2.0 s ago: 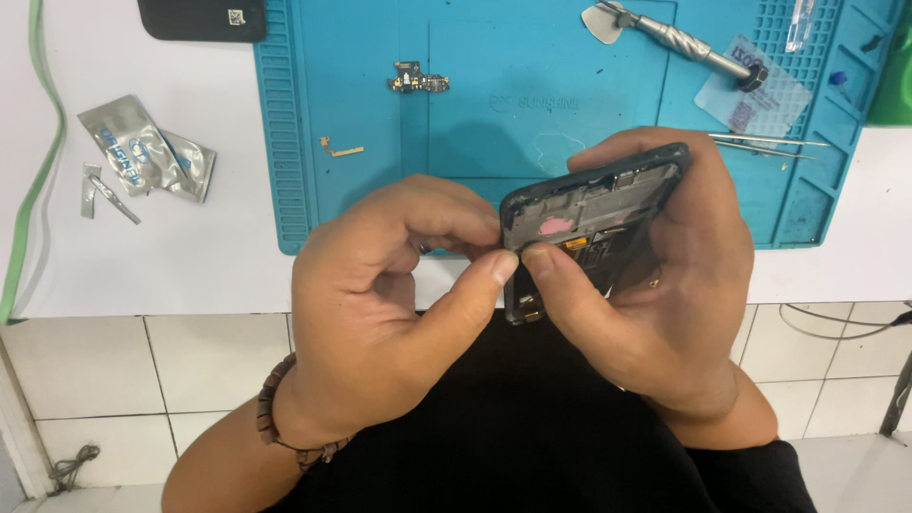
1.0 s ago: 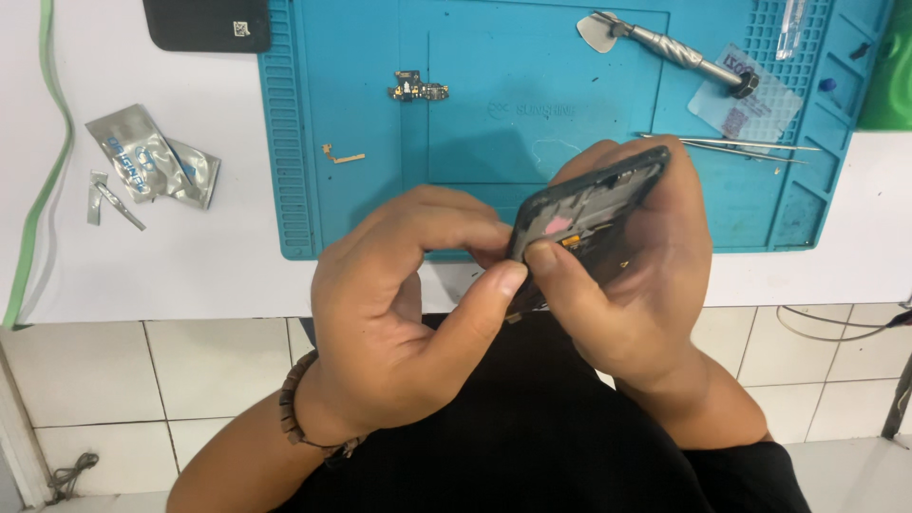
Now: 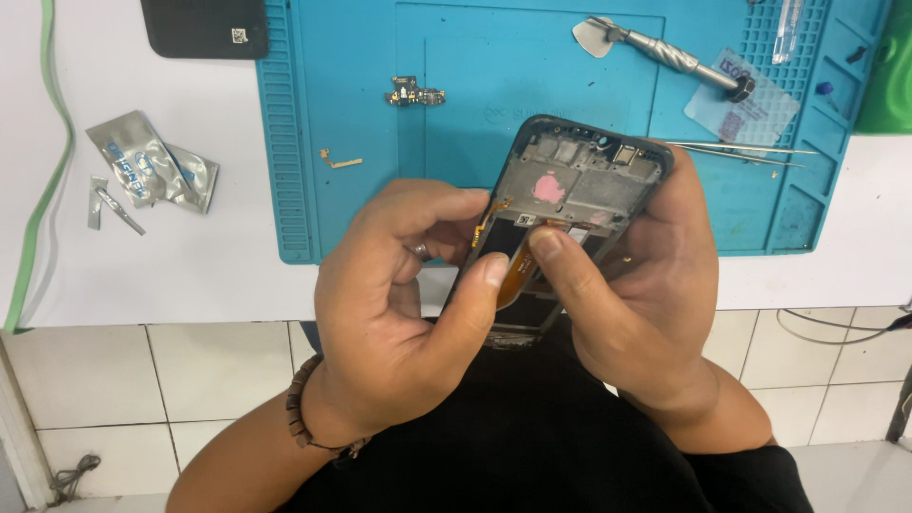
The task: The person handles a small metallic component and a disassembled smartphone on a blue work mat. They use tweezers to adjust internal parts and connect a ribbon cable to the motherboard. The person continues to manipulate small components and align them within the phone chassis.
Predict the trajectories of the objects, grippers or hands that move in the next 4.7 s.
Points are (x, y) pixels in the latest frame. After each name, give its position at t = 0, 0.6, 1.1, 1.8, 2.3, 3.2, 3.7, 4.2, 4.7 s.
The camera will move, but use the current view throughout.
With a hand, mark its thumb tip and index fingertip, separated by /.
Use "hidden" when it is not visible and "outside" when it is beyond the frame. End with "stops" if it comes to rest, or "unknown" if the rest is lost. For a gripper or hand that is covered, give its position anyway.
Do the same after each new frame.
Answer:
disassembled smartphone chassis: (556, 239) (497, 226) (524, 254) (547, 311) (549, 314) (549, 312) (550, 311) stops
metal tweezers: (734, 151) (720, 147) (720, 211) (720, 362) (715, 364) (722, 360) stops
left hand: (494, 255)/(477, 203) (448, 226)/(432, 171) (477, 248)/(475, 188) (504, 301)/(519, 239) (507, 304)/(522, 241) (508, 302)/(525, 246) (512, 301)/(528, 253) stops
right hand: (547, 230)/(593, 168) (758, 152)/(752, 116) unknown

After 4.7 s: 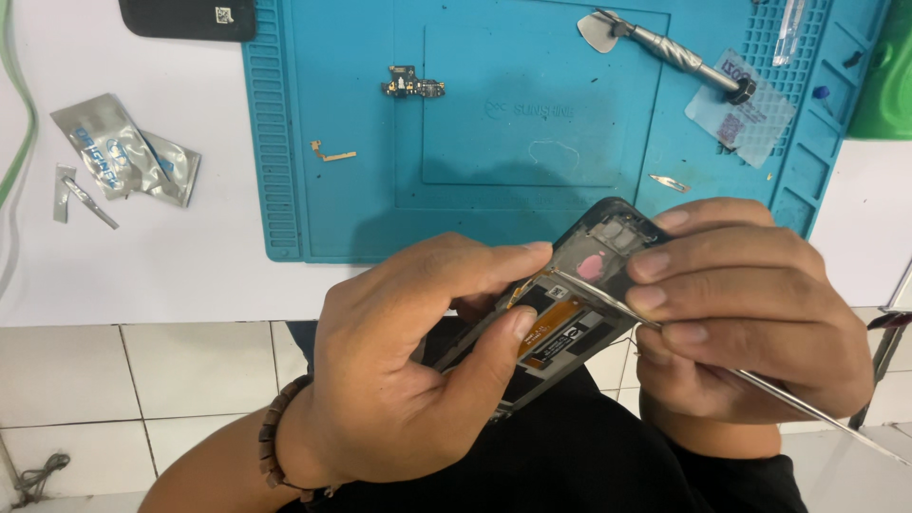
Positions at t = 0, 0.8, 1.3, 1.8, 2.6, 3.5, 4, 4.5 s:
metal tweezers: (734, 369) (725, 360) (723, 357) (713, 357) (724, 358) stops
right hand: (642, 333)/(672, 339) (636, 336)/(664, 331) (646, 327)/(678, 330) (629, 336)/(654, 325) (639, 331)/(670, 328) (650, 331)/(682, 332) (644, 326)/(678, 331) (643, 326)/(674, 332)

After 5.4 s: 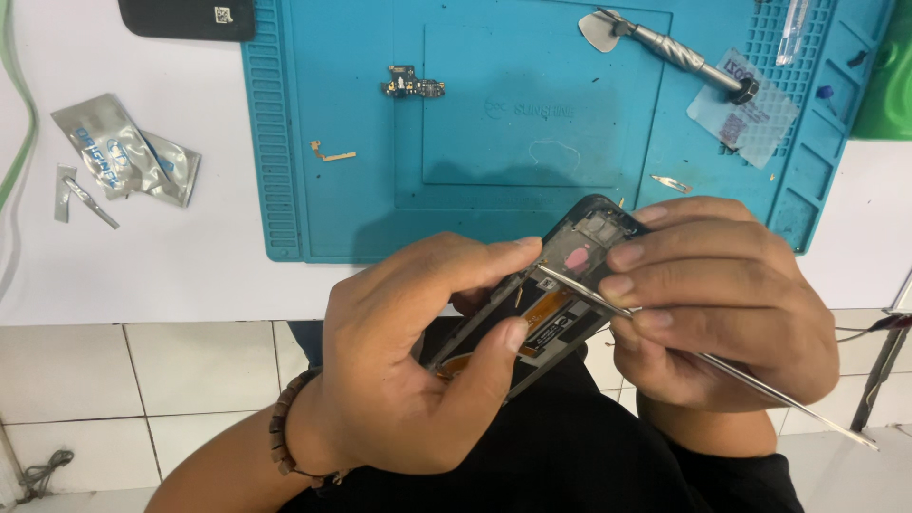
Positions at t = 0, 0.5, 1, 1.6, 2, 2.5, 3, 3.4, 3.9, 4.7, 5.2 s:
disassembled smartphone chassis: (547, 305) (497, 274) (441, 244) (493, 272) (489, 230) (441, 213) (474, 238) (496, 238) (496, 232) stops
metal tweezers: (704, 355) (801, 242) (573, 128) (586, 126) stops
left hand: (512, 310)/(527, 250) (457, 272)/(458, 196) (403, 260)/(420, 199) (468, 334)/(495, 242) (475, 330)/(474, 208) (509, 308)/(315, 117) (486, 287)/(385, 154) (451, 279)/(452, 226) (445, 255)/(464, 244) (444, 247)/(463, 245) (454, 246)/(482, 252)
right hand: (620, 327)/(648, 324) (911, 310)/(818, 237) (589, 130)/(586, 125) (678, 240)/(751, 152) (595, 346)/(606, 323) (521, 303)/(523, 270) (562, 278)/(561, 268) (592, 232)/(552, 241) (575, 221)/(544, 230) (513, 241)/(505, 239) (523, 234)/(502, 242)

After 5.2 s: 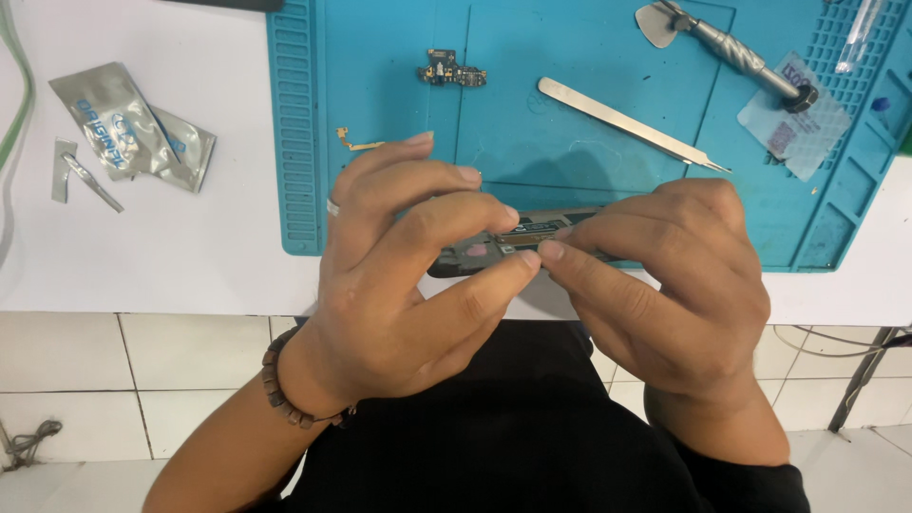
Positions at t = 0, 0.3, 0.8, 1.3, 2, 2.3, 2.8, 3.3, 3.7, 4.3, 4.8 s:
left hand: (502, 256)/(530, 263) (513, 250)/(523, 262) (507, 278)/(527, 275) (502, 282)/(527, 274) (492, 271)/(514, 274) (500, 273)/(516, 268) (520, 276)/(507, 267) (507, 276)/(528, 265) (508, 279)/(531, 265) (519, 277)/(534, 275) (520, 273)/(540, 262)
right hand: (573, 245)/(547, 251) (582, 257)/(552, 260) (585, 269)/(562, 262) (557, 252)/(554, 272) (558, 254)/(555, 281) (563, 263)/(553, 279) (555, 267)/(556, 287) (558, 262)/(554, 282) (565, 264)/(550, 277) (589, 273)/(576, 269) (596, 256)/(561, 252)

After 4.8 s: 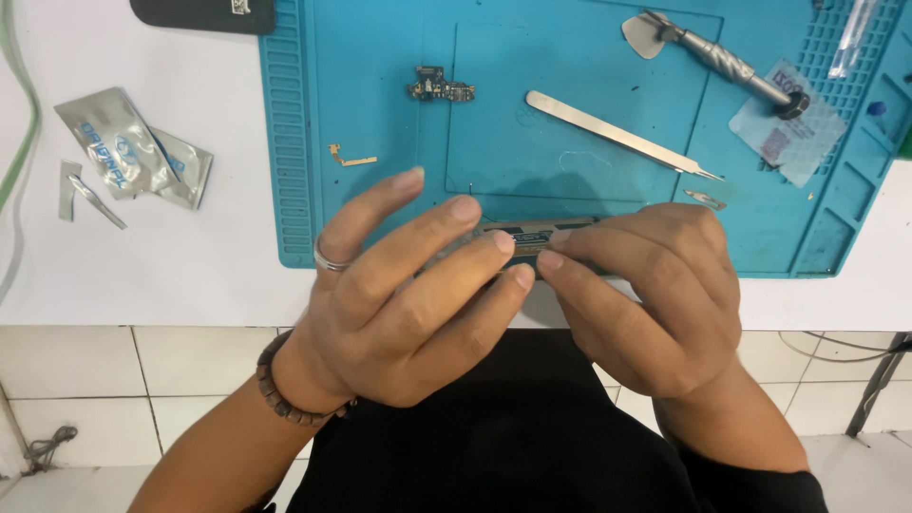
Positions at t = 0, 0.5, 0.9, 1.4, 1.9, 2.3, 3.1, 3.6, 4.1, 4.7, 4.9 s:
disassembled smartphone chassis: (530, 244) (580, 316) (575, 323) (583, 299) (585, 296) (577, 275) (533, 239) (298, 232) (437, 233) (504, 243) (487, 240)
left hand: (505, 285)/(526, 273) (534, 384)/(436, 217) (526, 393)/(459, 280) (491, 443)/(388, 176) (494, 336)/(493, 169) (498, 330)/(493, 167) (461, 275)/(438, 135) (261, 250)/(148, 88) (450, 294)/(314, 131) (314, 171)/(320, 139) (318, 167)/(334, 171)
right hand: (582, 266)/(549, 262) (607, 350)/(591, 349) (603, 346)/(584, 361) (606, 360)/(578, 357) (592, 337)/(557, 352) (585, 323)/(552, 337) (515, 298)/(617, 181) (451, 353)/(468, 265) (527, 354)/(647, 191) (535, 294)/(574, 195) (519, 288)/(553, 190)

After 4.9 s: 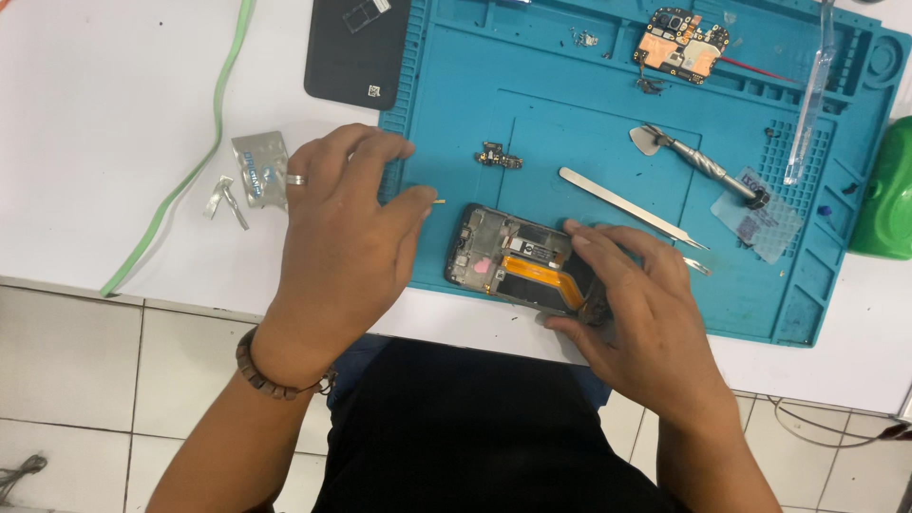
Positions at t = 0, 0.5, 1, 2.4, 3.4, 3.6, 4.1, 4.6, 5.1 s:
small gold L-shaped flex cable: (436, 201) (442, 190) (545, 348) (573, 320) (571, 312) stops
left hand: (411, 201)/(421, 205) (416, 180)/(421, 198) (527, 351)/(535, 341) (556, 326)/(565, 319) (550, 324)/(560, 315) (550, 322)/(562, 311) stops
right hand: (546, 318)/(579, 238) (596, 317)/(640, 254) (560, 351)/(541, 349) (594, 319)/(678, 358) (587, 315)/(685, 345) (587, 312)/(681, 343) (588, 311)/(678, 341) (583, 303)/(666, 338) (587, 302)/(662, 336)

